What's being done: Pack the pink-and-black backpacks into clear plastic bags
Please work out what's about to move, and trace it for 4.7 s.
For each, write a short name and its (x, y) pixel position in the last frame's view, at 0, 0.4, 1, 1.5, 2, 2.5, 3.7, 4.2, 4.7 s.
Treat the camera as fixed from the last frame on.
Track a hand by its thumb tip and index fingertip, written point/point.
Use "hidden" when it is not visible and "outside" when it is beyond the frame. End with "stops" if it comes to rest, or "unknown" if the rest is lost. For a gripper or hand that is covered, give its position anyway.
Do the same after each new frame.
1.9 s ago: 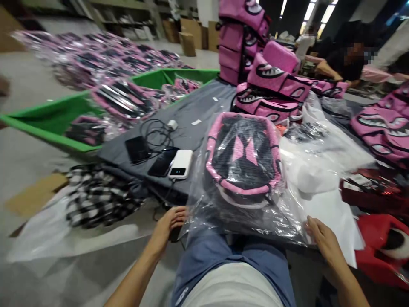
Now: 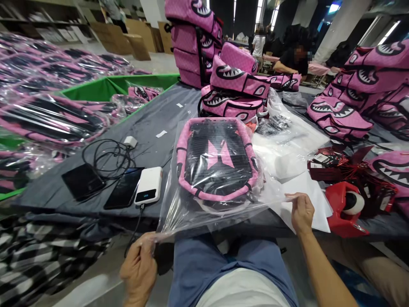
strip of clear tape: hidden hidden hidden hidden hidden hidden hidden (356, 218) (331, 227)
left hand: (147, 236)/(155, 235) (190, 223)/(182, 207) (163, 273)/(159, 233) (141, 228)/(148, 228) (236, 226)/(220, 206) (221, 223)/(223, 225) unknown
right hand: (300, 193)/(291, 197) (286, 185)/(279, 189) (291, 185)/(283, 189) (289, 185)/(284, 191) (289, 185)/(282, 190) (289, 185)/(282, 190) (378, 218)/(376, 226) (358, 216)/(357, 225) (330, 222)/(333, 238)

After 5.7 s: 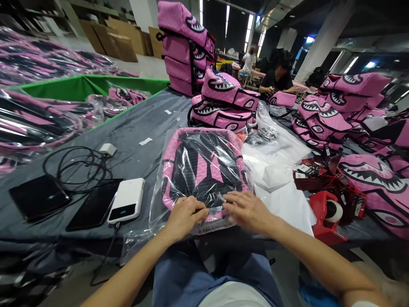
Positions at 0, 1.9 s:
left hand: (208, 209)/(202, 222) (182, 210)/(181, 213)
right hand: (229, 215)/(224, 203) (307, 226)/(309, 243)

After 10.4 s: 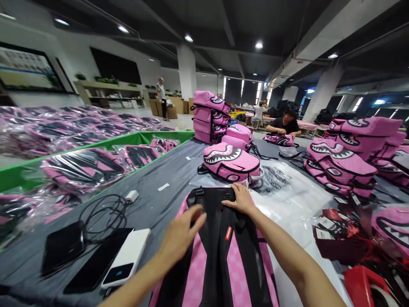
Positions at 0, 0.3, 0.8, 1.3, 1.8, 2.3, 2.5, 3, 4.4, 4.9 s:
pink-and-black shark backpack: (216, 252) (215, 247) (216, 282) (215, 262) (214, 253) (215, 251) (216, 250) (212, 243) (209, 236) (218, 236)
clear plastic bag: hidden hidden hidden hidden hidden hidden hidden hidden (200, 183) (230, 171)
left hand: (208, 217)/(202, 215) (211, 199)/(209, 190) (207, 218)/(209, 213) (221, 220)/(215, 209) (211, 214)/(213, 208) (224, 285)/(220, 291) (224, 274)/(225, 275) (216, 244)/(216, 224) (224, 234)/(221, 209) (222, 222)/(221, 209)
right hand: (222, 202)/(228, 186) (226, 205)/(229, 192) (227, 219)/(227, 210) (222, 201)/(227, 198) (218, 238)/(214, 227) (223, 231)/(217, 223) (205, 305)/(200, 298) outside/(203, 300) (203, 187)/(204, 178) (224, 164)/(219, 166)

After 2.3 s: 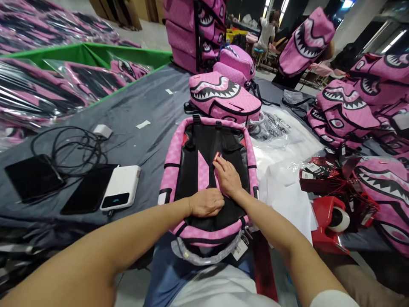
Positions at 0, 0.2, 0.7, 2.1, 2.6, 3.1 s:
pink-and-black shark backpack: (211, 183) (212, 183) (208, 177) (204, 172) (214, 173) (214, 196)
clear plastic bag: hidden hidden hidden (190, 123) (228, 106) (230, 162)
left hand: (220, 206)/(216, 209) (220, 199)/(220, 199) (212, 178)/(211, 162) (219, 172)/(217, 150) (217, 161)/(217, 150) (218, 152)/(218, 161)
right hand: (219, 169)/(212, 162) (205, 218)/(201, 214) (202, 219)/(203, 214) (194, 127)/(194, 117) (220, 95)/(214, 98) (264, 185)/(255, 182)

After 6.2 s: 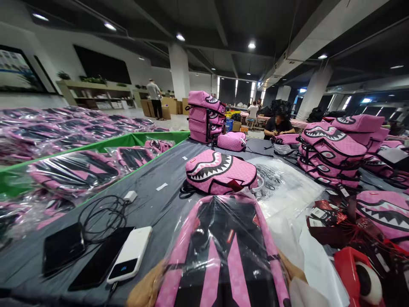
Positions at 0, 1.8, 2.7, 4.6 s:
pink-and-black shark backpack: (222, 260) (212, 214) stops
clear plastic bag: (222, 252) (211, 236) (205, 239) (214, 225)
left hand: (157, 278)/(166, 270) (139, 298)/outside outside/(261, 306) (261, 234)/(265, 228)

